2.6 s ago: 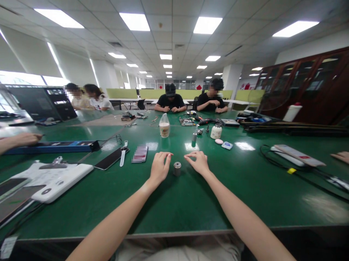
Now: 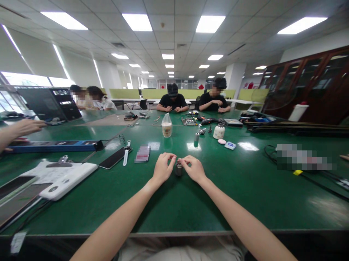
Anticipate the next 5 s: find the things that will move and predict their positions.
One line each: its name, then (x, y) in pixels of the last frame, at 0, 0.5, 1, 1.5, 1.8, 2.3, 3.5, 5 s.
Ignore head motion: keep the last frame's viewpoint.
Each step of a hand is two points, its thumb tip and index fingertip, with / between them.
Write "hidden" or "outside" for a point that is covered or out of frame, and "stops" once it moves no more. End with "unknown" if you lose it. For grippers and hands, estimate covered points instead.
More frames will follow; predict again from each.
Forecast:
left hand: (175, 158)/(177, 158) (180, 162)/(180, 162) (170, 158)/(170, 160) (170, 163)/(170, 163) (178, 161)/(180, 159) (182, 163)/(185, 161) (169, 160)/(169, 167) (181, 163)/(181, 163)
right hand: (180, 160)/(179, 163) (191, 158)/(190, 165) (177, 171)/(181, 164) (178, 171)/(183, 166) (178, 171)/(184, 166) (179, 171)/(183, 166) (188, 160)/(188, 160) (185, 157)/(184, 162)

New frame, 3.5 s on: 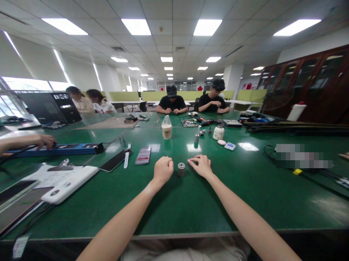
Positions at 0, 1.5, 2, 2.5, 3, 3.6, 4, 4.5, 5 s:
left hand: (170, 161)/(170, 169) (182, 164)/(182, 164) (180, 161)/(181, 161) (173, 165)/(172, 165) (177, 162)/(178, 162) (182, 164)/(183, 163) (176, 160)/(180, 159) (173, 160)/(177, 160) (173, 161)/(177, 161)
right hand: (189, 161)/(189, 161) (186, 159)/(184, 163) (186, 159)/(184, 164) (186, 158)/(184, 163) (185, 159)/(183, 163) (186, 159)/(185, 164) (182, 164)/(182, 163) (182, 161)/(181, 161) (190, 163)/(190, 163)

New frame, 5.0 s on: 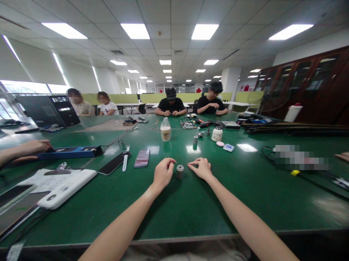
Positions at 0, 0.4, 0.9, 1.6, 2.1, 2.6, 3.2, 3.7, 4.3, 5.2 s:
left hand: (172, 163)/(176, 163) (172, 164)/(177, 164) (174, 164)/(178, 164) (180, 167)/(181, 166) (172, 160)/(172, 160) (170, 166)/(170, 167) (180, 167)/(181, 166) (180, 168)/(182, 166) (176, 165)/(178, 163) (175, 164)/(174, 173)
right hand: (189, 165)/(189, 165) (189, 161)/(189, 160) (180, 167)/(179, 166) (181, 169)/(179, 161) (179, 178)/(177, 169) (179, 177)/(177, 169) (179, 178)/(177, 169) (179, 177)/(178, 170) (180, 171)/(177, 166) (180, 166)/(179, 168)

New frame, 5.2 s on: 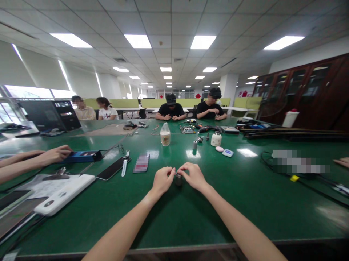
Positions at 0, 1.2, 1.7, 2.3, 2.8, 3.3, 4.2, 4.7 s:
left hand: (175, 169)/(173, 178) (176, 170)/(174, 179) (176, 171)/(175, 179) (176, 170)/(176, 179) (180, 173)/(181, 171) (180, 172)/(180, 172) (169, 170)/(169, 171) (178, 172)/(180, 172)
right hand: (179, 171)/(178, 173) (188, 172)/(189, 172) (180, 171)/(178, 171) (179, 172)/(177, 171) (180, 178)/(178, 172) (178, 183)/(177, 174) stops

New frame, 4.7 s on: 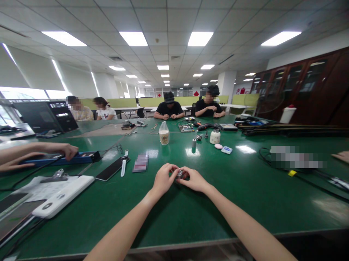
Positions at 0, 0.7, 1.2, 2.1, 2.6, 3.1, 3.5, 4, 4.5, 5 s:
left hand: (178, 170)/(179, 171) (179, 171)/(181, 170) (176, 168)/(179, 166) (182, 178)/(181, 168) (183, 179)/(181, 168) (183, 179)/(181, 168) (182, 177)/(181, 168) stops
right hand: (178, 181)/(177, 173) (178, 182)/(177, 173) (179, 172)/(177, 171) (180, 172)/(179, 172) (184, 165)/(182, 166) (192, 166)/(191, 167) (193, 165)/(193, 166) (181, 170)/(179, 171) stops

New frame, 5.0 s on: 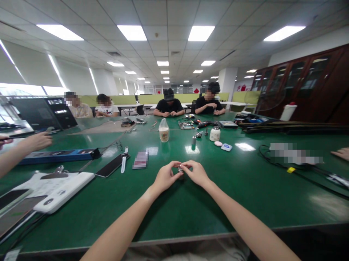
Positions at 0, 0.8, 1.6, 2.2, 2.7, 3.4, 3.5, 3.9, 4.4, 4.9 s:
left hand: (182, 173)/(181, 164) (181, 167)/(180, 167) (174, 164)/(175, 165) (181, 169)/(181, 168) (180, 169)/(182, 169) (185, 180)/(181, 165) stops
right hand: (182, 167)/(180, 167) (179, 180)/(177, 170) (179, 179)/(177, 171) (179, 179)/(177, 172) (181, 175)/(178, 166) (179, 169)/(178, 171) (179, 169)/(178, 170) (190, 161)/(190, 161) (191, 165)/(191, 165) (184, 164)/(183, 163)

